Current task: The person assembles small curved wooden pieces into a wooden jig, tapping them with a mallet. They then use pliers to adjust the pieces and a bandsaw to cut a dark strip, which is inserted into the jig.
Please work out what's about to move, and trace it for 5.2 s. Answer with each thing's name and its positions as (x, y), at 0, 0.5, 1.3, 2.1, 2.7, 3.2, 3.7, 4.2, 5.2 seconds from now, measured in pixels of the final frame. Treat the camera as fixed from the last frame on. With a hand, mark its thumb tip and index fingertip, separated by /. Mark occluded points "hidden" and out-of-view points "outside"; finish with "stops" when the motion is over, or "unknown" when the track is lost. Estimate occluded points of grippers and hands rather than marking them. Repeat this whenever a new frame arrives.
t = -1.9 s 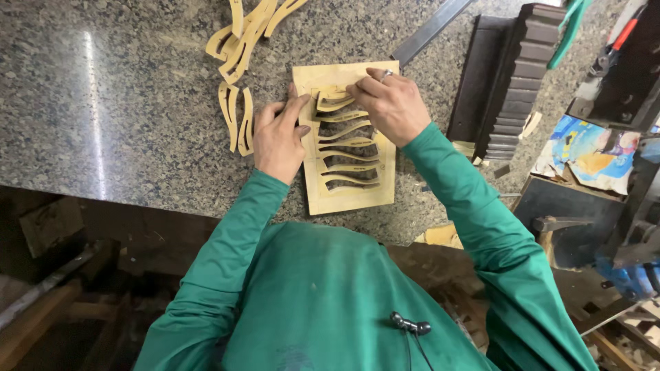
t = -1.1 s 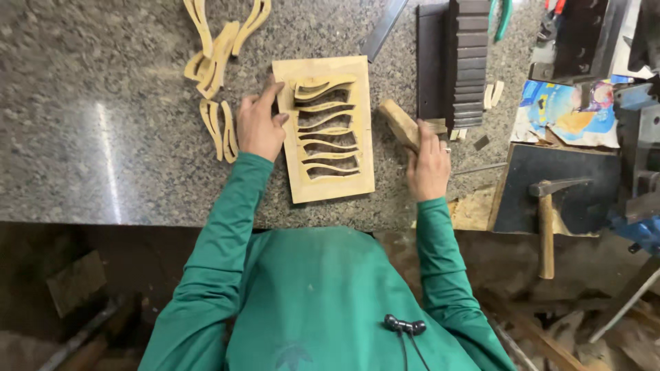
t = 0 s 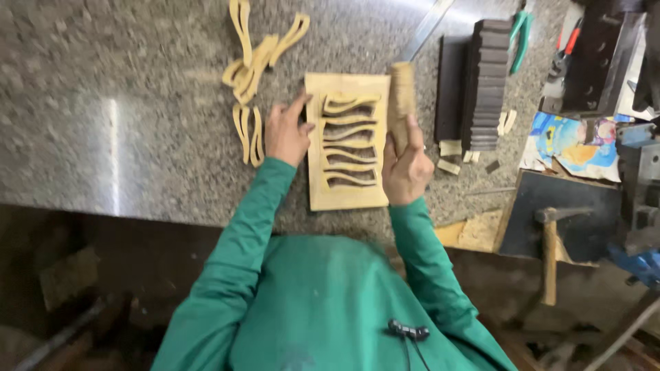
worn wooden block mallet: (401, 103) (392, 114) (400, 165) stops
steel hammer with wooden handle: (550, 240) (550, 240) (550, 240) (545, 233) (548, 238) (605, 254) (492, 186) (452, 149) (401, 96)
thin metal punch rod: (491, 191) (491, 191) (491, 191) (491, 191) (496, 198) (360, 95) (330, 72) (344, 83) hidden
left hand: (311, 126)/(308, 94) (310, 124)/(305, 91) (313, 124)/(305, 92) (460, 200)/(477, 186) (474, 193)/(478, 187) (357, 103)/(359, 95) (334, 71)/(331, 69) (331, 94)/(346, 77) (328, 96)/(345, 82)
right hand: (384, 131)/(408, 110) (392, 142)/(407, 115) (407, 184)/(416, 172) (531, 231)/(548, 238) (532, 235)/(548, 245) (601, 267)/(571, 242) (465, 203)/(477, 182) (425, 165)/(431, 145) (390, 133)/(397, 97)

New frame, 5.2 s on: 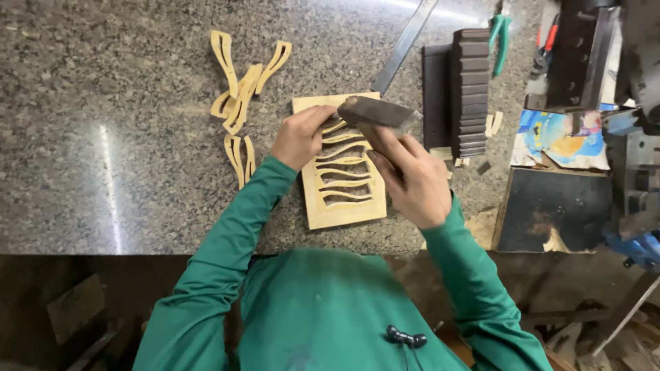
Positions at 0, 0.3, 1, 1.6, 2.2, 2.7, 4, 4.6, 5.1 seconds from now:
steel hammer with wooden handle: (379, 128) (376, 125) (426, 135) (431, 141) (443, 152) (418, 131) (449, 150) (452, 158) (420, 139)
thin metal punch rod: hidden hidden (327, 114) (342, 105) (364, 112) (358, 113) (336, 104) (360, 112) hidden
left hand: (320, 123)/(335, 109) (322, 123)/(334, 108) (321, 122)/(329, 109) (348, 110)/(354, 103) (350, 120)/(363, 107) (349, 119)/(363, 105) (341, 107)/(350, 97) (362, 113)/(365, 103) (363, 123)/(370, 109)
right hand: (376, 158)/(379, 125) (372, 159)/(378, 120) (411, 163)/(430, 128) (413, 168)/(430, 133) (410, 166)/(417, 146) (405, 155)/(408, 139) (417, 167)/(435, 138) (418, 175)/(435, 148) (402, 163)/(409, 146)

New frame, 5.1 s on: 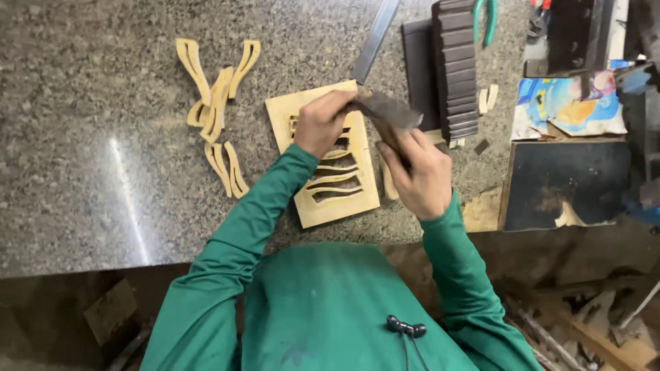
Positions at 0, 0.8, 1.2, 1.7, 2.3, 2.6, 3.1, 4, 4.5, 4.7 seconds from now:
steel hammer with wooden handle: (388, 122) (383, 124) (350, 139) (346, 135) (369, 128) (409, 134) (422, 152) (372, 95) (373, 110) (374, 94)
thin metal punch rod: hidden hidden hidden hidden hidden (299, 72) (279, 73) stops
left hand: (347, 109)/(353, 94) (323, 118)/(332, 103) (300, 121)/(309, 107) (302, 116)/(307, 104) (327, 116)/(332, 99) (300, 80)/(302, 63) (283, 116)/(281, 99) (298, 136)/(284, 104) stops
right hand: (383, 147)/(389, 130) (374, 149)/(381, 133) (356, 163)/(356, 144) (347, 161)/(347, 137) (363, 151)/(370, 123) (405, 163)/(411, 131) (410, 166)/(415, 159) (339, 83)/(350, 98) (339, 101)/(350, 112) (342, 86)/(353, 100)

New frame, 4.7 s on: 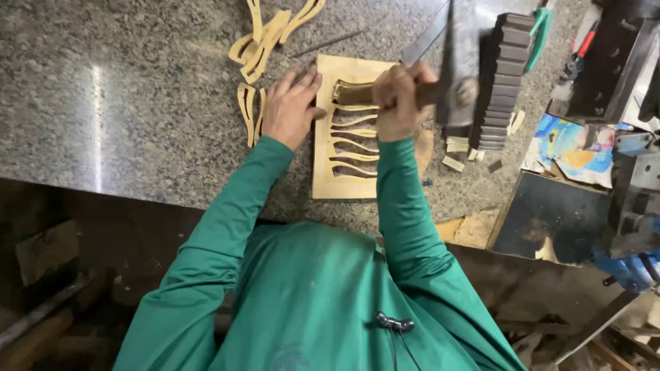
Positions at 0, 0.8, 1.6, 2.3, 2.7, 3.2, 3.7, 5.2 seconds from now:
steel hammer with wooden handle: (433, 93) (458, 77) (482, 85) (497, 71) (477, 83) (523, 80) (477, 115) (429, 130)
right hand: (402, 75)/(408, 92) (428, 54)/(431, 64) (447, 58)/(444, 77) (461, 44)/(465, 68) (452, 59)/(457, 69) (491, 63)/(494, 76) (445, 84)/(446, 83) (415, 133)/(417, 136)

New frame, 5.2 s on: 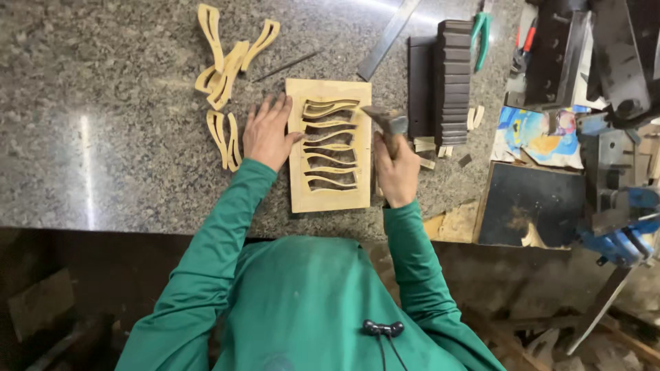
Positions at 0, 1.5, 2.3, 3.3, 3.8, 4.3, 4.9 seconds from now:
rectangular wooden jig with wavy slots: (329, 145) (329, 145) (321, 151) (300, 132) (301, 135) (305, 131) (311, 133)
small curved slotted wooden piece: (330, 108) (330, 108) (324, 111) (274, 102) (274, 105) (279, 102) (279, 102)
steel hammer with wooden handle: (391, 134) (365, 164) (467, 200) (461, 182) stops
green-handled cutting pliers: (482, 35) (482, 35) (482, 35) (393, 89) (355, 113) (336, 94) (308, 98)
left hand: (302, 135)/(287, 96) (278, 124)/(268, 92) (315, 131)/(316, 87) (278, 116)/(273, 91) (277, 116)/(277, 92) (275, 115)/(283, 100) (271, 117)/(276, 98)
right hand: (379, 138)/(382, 141) (352, 172)/(356, 162) (463, 192)/(475, 192) unknown

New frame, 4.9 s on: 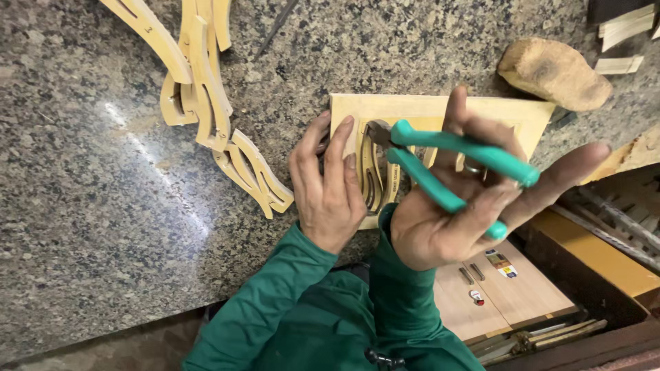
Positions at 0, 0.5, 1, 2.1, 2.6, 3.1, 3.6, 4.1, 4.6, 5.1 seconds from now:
rectangular wooden jig with wavy slots: (423, 157) (418, 141) (425, 164) (414, 160) (429, 152) (411, 150) (390, 157) (356, 184) (338, 202) (336, 188)
small curved slotted wooden piece: (371, 170) (371, 170) (371, 170) (371, 170) (371, 170) (371, 170) (350, 177) (302, 221) (284, 241) (264, 245)
green-handled cutting pliers: (438, 165) (423, 176) (435, 174) (461, 159) (495, 178) (496, 142) (475, 129) (474, 160) (478, 153) (476, 212)
left hand: (347, 156)/(344, 120) (345, 165)/(346, 112) (345, 163)/(344, 114) (341, 150)/(340, 103) (347, 119)/(355, 101) (335, 125)/(349, 98) (327, 135)/(342, 100) (316, 227)/(285, 208) (324, 224)/(285, 218) (307, 195)/(274, 203)
right hand: (516, 198)/(584, 162) (541, 265)/(469, 198) (536, 232)/(530, 163) (566, 211)/(599, 159) (595, 220)/(623, 168) (612, 163)/(638, 95) (588, 148)/(542, 83) (591, 185)/(525, 142) (489, 182)/(472, 135) (489, 279)/(493, 212)

